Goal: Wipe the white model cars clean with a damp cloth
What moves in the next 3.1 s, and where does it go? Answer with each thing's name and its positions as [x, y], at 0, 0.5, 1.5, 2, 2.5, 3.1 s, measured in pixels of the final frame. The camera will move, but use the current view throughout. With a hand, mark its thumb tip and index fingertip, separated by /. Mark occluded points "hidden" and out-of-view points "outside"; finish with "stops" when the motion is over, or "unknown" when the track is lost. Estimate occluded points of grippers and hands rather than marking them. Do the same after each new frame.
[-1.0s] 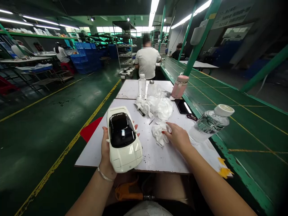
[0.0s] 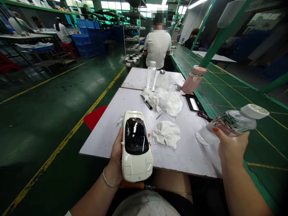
white model car with black roof: [136, 144] [136, 142] [137, 142] [135, 142] [133, 139] [134, 138]
white wiping cloth: [166, 134] [166, 134] [166, 134] [164, 136] [126, 179] [137, 169]
large clear bottle with printed label: [230, 125] [203, 144] [204, 142] stops
left hand: [125, 128]/[144, 129] [120, 129]/[142, 128] [121, 129]/[141, 127] [119, 129]/[141, 127] [117, 131]/[142, 129] [116, 130]/[140, 127]
right hand: [213, 125]/[236, 116] [208, 154]/[202, 133] unknown

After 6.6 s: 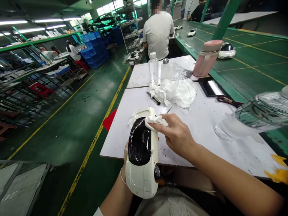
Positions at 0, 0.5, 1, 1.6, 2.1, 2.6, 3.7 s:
white model car with black roof: hidden [144, 156] [148, 155] [155, 154] [157, 153] [156, 154] [148, 144]
white wiping cloth: [156, 122] [160, 118] [164, 107] [161, 117] [163, 117] [188, 124] [192, 131]
right hand: [167, 126]/[150, 124] [172, 122]/[153, 121] [176, 111]/[157, 108] [168, 122]/[155, 118] [174, 123]/[157, 118] [187, 135]/[182, 129] [163, 155]/[159, 154]

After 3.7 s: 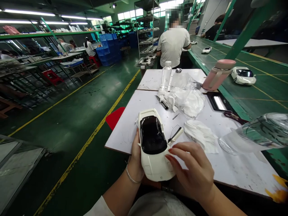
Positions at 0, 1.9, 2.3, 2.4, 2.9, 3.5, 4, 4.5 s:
white model car with black roof: [154, 143] [162, 153] [158, 166] [156, 171] [145, 141] [132, 138] [133, 139] [133, 134]
white wiping cloth: [201, 134] [201, 134] [201, 134] [201, 134] [201, 134] [199, 133] [161, 149] [151, 158]
left hand: [143, 127]/[156, 131] [155, 143]/[154, 133] unknown
right hand: [170, 153]/[168, 151] [152, 168]/[147, 168] [177, 125]/[170, 117] [181, 127]/[166, 126] [182, 148]/[174, 138] [202, 133]/[196, 130] [173, 160]/[158, 154] [166, 170]/[152, 165]

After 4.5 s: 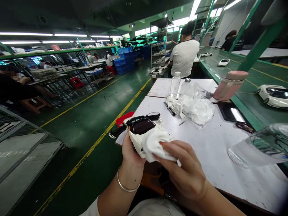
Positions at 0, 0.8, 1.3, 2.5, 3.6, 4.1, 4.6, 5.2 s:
white model car with black roof: [142, 131] [140, 132] [148, 138] [142, 137] [138, 137] [136, 135] [137, 136] [140, 136]
white wiping cloth: [155, 144] [191, 133] [208, 140] [208, 140] [195, 141] [166, 149] [176, 144] [223, 145]
left hand: [135, 125]/[147, 117] [130, 126]/[139, 115] [140, 127]/[153, 123] [132, 128]/[142, 123] [125, 128]/[134, 122] [125, 128]/[133, 122] [126, 128]/[134, 122] [130, 125]/[138, 117]
right hand: [167, 161]/[156, 154] [200, 135]/[188, 129] [170, 148]/[167, 145] [166, 153]/[162, 150] [202, 145]/[194, 138] [173, 159]/[160, 147] [183, 151]/[171, 140] [185, 135]/[182, 129]

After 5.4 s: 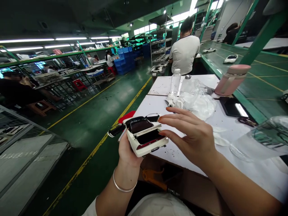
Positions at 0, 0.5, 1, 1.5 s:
white model car with black roof: [144, 133] [146, 133] [146, 134] [112, 133]
left hand: [134, 125]/[142, 118] [138, 125]/[144, 118] [135, 127]/[141, 118] [101, 132]/[104, 121]
right hand: [163, 129]/[159, 123] [159, 124]/[159, 124] [165, 117]/[165, 110] [156, 120]/[157, 115]

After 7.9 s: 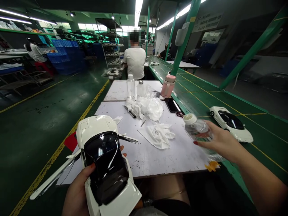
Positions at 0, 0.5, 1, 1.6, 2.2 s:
white model car with black roof: [106, 165] [110, 164] [119, 170] [123, 173] [122, 172]
small white cloth: hidden hidden [163, 126] [120, 157] [123, 158]
left hand: [103, 166]/[111, 153] [106, 165]/[116, 152] [107, 164]/[121, 153] [114, 167]/[116, 167] [114, 170]/[116, 166]
right hand: [193, 140]/[196, 123] [190, 130]/[196, 122] [171, 118]/[171, 121] [133, 170]/[116, 164] [134, 172]/[118, 164]

